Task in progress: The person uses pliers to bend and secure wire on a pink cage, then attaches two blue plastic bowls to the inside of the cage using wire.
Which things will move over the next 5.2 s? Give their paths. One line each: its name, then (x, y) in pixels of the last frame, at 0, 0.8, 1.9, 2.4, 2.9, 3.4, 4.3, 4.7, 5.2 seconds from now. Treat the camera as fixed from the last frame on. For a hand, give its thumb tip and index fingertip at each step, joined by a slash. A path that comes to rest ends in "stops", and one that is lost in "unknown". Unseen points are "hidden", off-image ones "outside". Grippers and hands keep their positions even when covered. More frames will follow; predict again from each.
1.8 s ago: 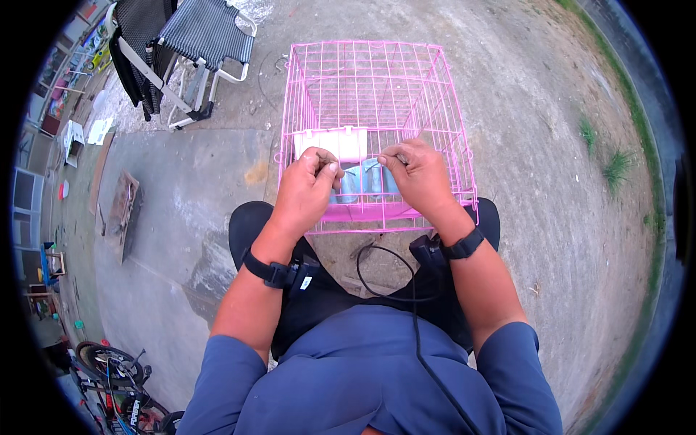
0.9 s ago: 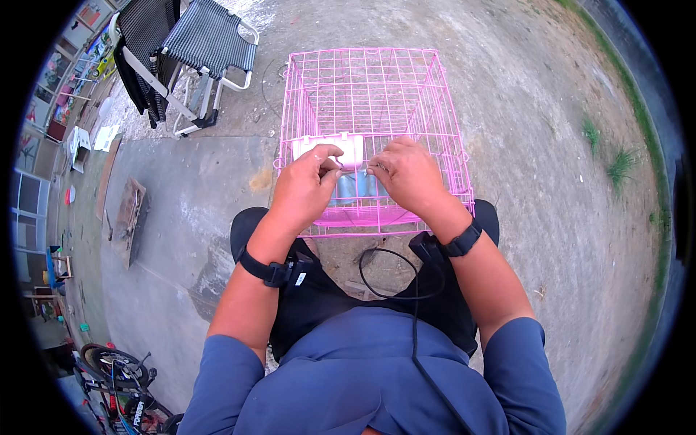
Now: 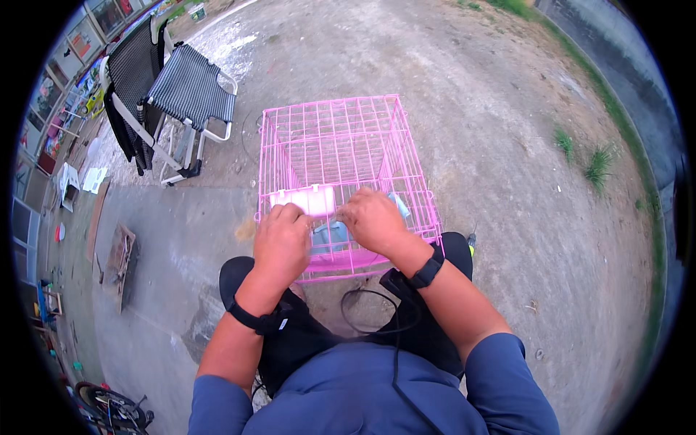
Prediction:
pink wire cage: (344, 185) (341, 188) (344, 189) (335, 196) (313, 209) stops
blue plastic double bowl: (337, 233) (347, 231) (351, 242) (361, 245) (323, 258) (319, 263) (318, 265) (323, 267) (328, 266)
thin metal wire: (326, 222) (341, 214) (337, 220) (320, 238) (268, 254) (267, 255) (273, 251) (289, 254) (309, 260)
left hand: (304, 230)/(308, 225) (333, 225)/(334, 214) (336, 224)/(331, 223) (326, 238)/(320, 237) (283, 254)/(280, 254) (283, 254)/(280, 258) (275, 247)/(276, 249) (287, 254)/(291, 254) (297, 262)/(305, 260)
right hand: (344, 217)/(343, 216) (348, 213)/(343, 212) (352, 215)/(348, 212) (417, 211)/(409, 212) (380, 233)/(362, 225) (364, 253)/(340, 239) (359, 249)/(346, 245) (362, 244)/(353, 244) (366, 242)/(357, 248)

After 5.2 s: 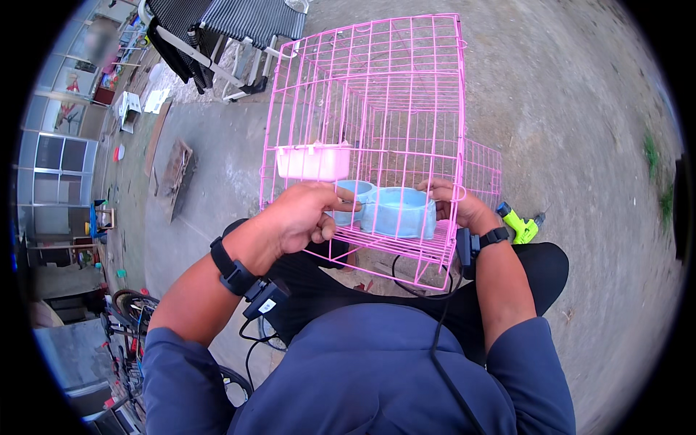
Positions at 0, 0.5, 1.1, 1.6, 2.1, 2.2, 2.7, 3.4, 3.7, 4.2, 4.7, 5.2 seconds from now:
thin metal wire: (355, 202) (356, 186) (347, 184) (349, 186) (352, 183) (351, 183) (351, 182) (370, 190) (372, 188) (378, 190) stops
left hand: (339, 203)/(351, 201) (335, 197)/(345, 191) (329, 190)/(333, 168) (341, 188)/(343, 175) (341, 187)/(341, 173) (339, 186)/(340, 172) (341, 186)/(341, 171) (358, 194)/(360, 186) (360, 196)/(369, 188) (364, 201)/(376, 195) (370, 204)/(375, 184) (370, 202)/(377, 195)
right hand: (427, 190)/(417, 193) (433, 194)/(420, 184) (431, 181)/(421, 184) (430, 186)/(418, 183) (431, 183)/(421, 186) (431, 186)/(419, 186) (432, 190)/(419, 185) (431, 191)/(417, 185) (429, 189)/(416, 186) (429, 191)/(416, 187) (425, 181)/(412, 181) (435, 179)/(422, 180)

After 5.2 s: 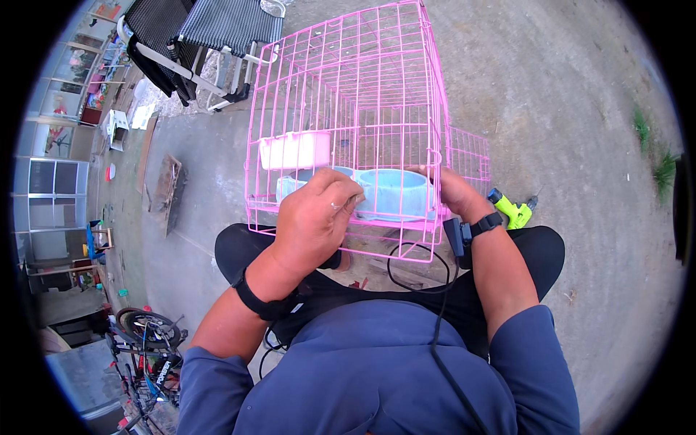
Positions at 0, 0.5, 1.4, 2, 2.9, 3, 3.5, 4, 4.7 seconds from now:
pink wire cage: (352, 133) (340, 133) (335, 132) (342, 134) (349, 143) (347, 144) (347, 143) (347, 142) (354, 152)
blue plastic double bowl: (367, 192) (356, 185) (336, 174) (353, 187) (361, 207) (362, 206) (364, 206) (364, 199) (365, 199)
thin metal wire: (361, 187) (357, 183) (336, 167) (339, 193) (368, 221) (370, 221) (372, 219) (374, 210) (378, 204)
left hand: (352, 197)/(358, 190) (350, 193)/(349, 188) (361, 185)/(357, 180) (357, 218)/(356, 211) (379, 262)/(383, 252) (373, 260)/(377, 251) (345, 223)/(345, 216) (352, 216)/(345, 210) (353, 235)/(346, 226)
right hand: (421, 170)/(408, 173) (465, 158)/(462, 154) (427, 127)/(428, 94) (442, 153)/(440, 112) (399, 246)/(384, 235) (402, 247)/(387, 235) (403, 237)/(389, 227) (405, 221)/(390, 215) (404, 209)/(394, 201)

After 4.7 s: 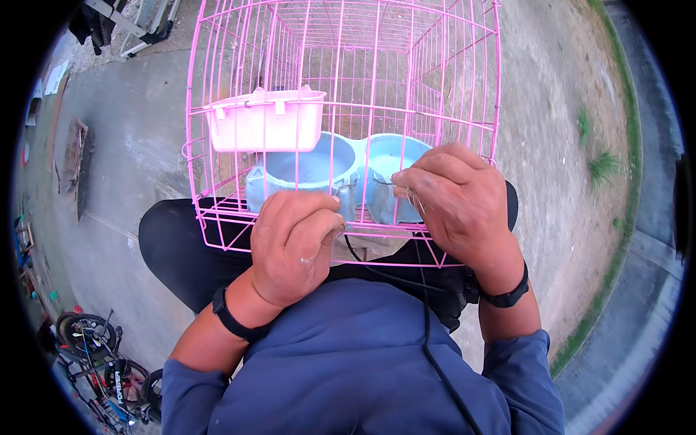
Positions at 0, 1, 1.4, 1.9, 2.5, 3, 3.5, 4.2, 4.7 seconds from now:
pink wire cage: (346, 109) (348, 114) (347, 111) (340, 104) (339, 94) (346, 88) (345, 85) (350, 80) (348, 78)
blue plastic double bowl: (357, 174) (358, 169) (357, 167) (349, 167) (351, 153) (357, 151) (359, 146) (366, 145) (368, 147)
thin metal wire: (376, 183) (379, 177) (381, 180) (380, 161) (381, 142) (389, 141) (389, 139) (389, 135) (387, 131)
left hand: (334, 220)/(335, 212) (334, 207)/(342, 190) (335, 204)/(340, 191) (300, 199)/(302, 179) (297, 192)/(307, 170) (294, 181)/(295, 159) (285, 172)/(279, 145) (311, 149)/(320, 121) (343, 136)/(352, 123)
right hand: (407, 190)/(401, 182) (411, 200)/(404, 189) (418, 192)/(410, 186) (414, 168)/(410, 163) (408, 141)/(410, 133) (417, 143)/(417, 135) (418, 143)/(415, 137) (414, 140)/(412, 134) (414, 135)/(414, 127)

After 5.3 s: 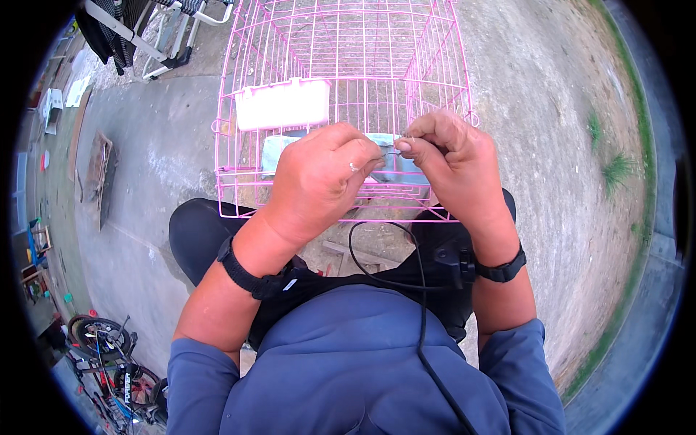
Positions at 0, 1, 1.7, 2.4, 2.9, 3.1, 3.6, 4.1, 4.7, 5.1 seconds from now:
pink wire cage: (344, 96) (352, 93) (356, 99) (376, 98) (380, 97) (377, 98) (378, 99) (378, 98) (384, 99) (385, 100)
blue plastic double bowl: (375, 160) (384, 157) (378, 158) (391, 157) (404, 161) (401, 162) (391, 156) (391, 155) (413, 163) (407, 163)
thin metal wire: (389, 151) (399, 149) (400, 154) (418, 158) (416, 156) (414, 155) (413, 155) (412, 155) (422, 155) (414, 150)
left hand: (371, 162)/(375, 152) (374, 144)/(375, 140) (366, 181)/(377, 175) (401, 191)/(407, 184) (393, 156)/(414, 145) (385, 141)/(401, 134) (381, 190)/(384, 182) (386, 182)/(391, 174) (403, 160)/(412, 153) (400, 154)/(390, 147)
right hand: (405, 144)/(410, 138) (422, 152)/(421, 152) (422, 125)/(429, 125) (440, 169)/(440, 154) (420, 182)/(416, 177) (423, 182)/(419, 179) (428, 143)/(431, 147) (436, 157)/(435, 146) (431, 168)/(430, 164) (429, 167)/(428, 162)

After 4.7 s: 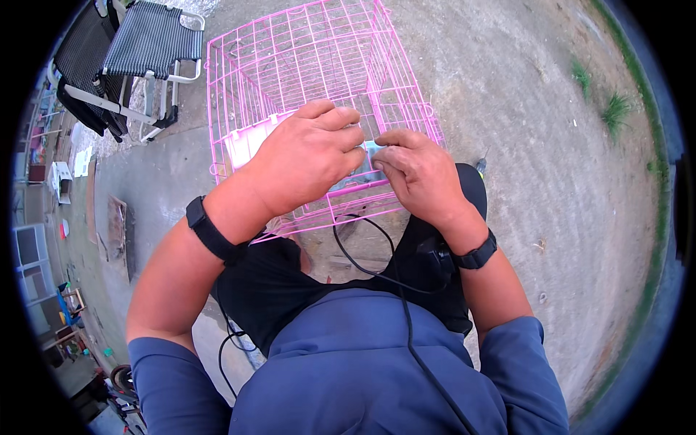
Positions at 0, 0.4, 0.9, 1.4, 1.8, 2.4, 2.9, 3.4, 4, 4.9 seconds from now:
blue plastic double bowl: (361, 163) (359, 165) (351, 170) (348, 171) (354, 173) (345, 169) stops
thin metal wire: (368, 153) (363, 151) (365, 154) (362, 153) (361, 154) (346, 155) (354, 157) (355, 154) (355, 158) (354, 161)
left hand: (347, 163)/(356, 154) (349, 159)/(339, 154) (332, 166)/(358, 138) (331, 161)/(343, 149) (348, 154)/(332, 160) (330, 166)/(330, 159) (330, 170)/(332, 158) (330, 167)/(331, 156) (333, 159)/(331, 152) (336, 173)/(332, 172)
right hand: (383, 163)/(381, 159) (381, 163)/(379, 159) (379, 163)/(377, 159) (378, 165)/(378, 161) (376, 168)/(377, 160) (373, 171)/(358, 151) (375, 167)/(377, 155) (381, 162)/(379, 158) (378, 172)/(381, 170) (375, 170)/(386, 176)

